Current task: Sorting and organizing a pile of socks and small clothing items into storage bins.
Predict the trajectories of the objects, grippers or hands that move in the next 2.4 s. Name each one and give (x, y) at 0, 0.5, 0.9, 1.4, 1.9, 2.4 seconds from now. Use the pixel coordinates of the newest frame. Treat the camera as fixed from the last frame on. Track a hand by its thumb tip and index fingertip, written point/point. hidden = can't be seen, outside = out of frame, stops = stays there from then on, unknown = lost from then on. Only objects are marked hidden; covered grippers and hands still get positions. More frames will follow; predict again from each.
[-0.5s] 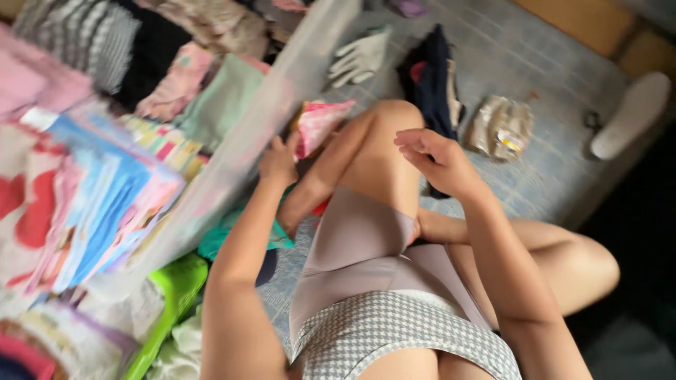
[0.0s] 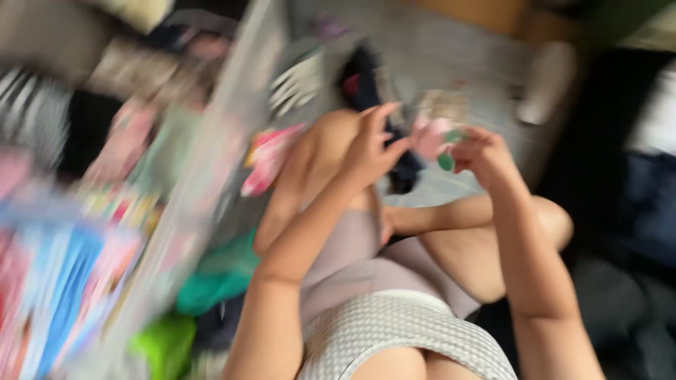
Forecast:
pink sock bundle with green tips: (434, 140) (487, 174) (525, 123) (591, 151) outside outside
bunch of navy, beige and red garments: (370, 93) (370, 93) (370, 93) (370, 93) (387, 167) outside
left hand: (405, 145)/(389, 108) (413, 153)/(415, 135) (401, 159)/(402, 144) (358, 95)/(331, 107) (389, 150)/(369, 141) (412, 15)/outside
right hand: (458, 148)/(459, 133) (491, 164)/(501, 143) (540, 130)/(537, 127) (490, 104)/(485, 99) (388, 151)/(386, 150) (519, 10)/outside

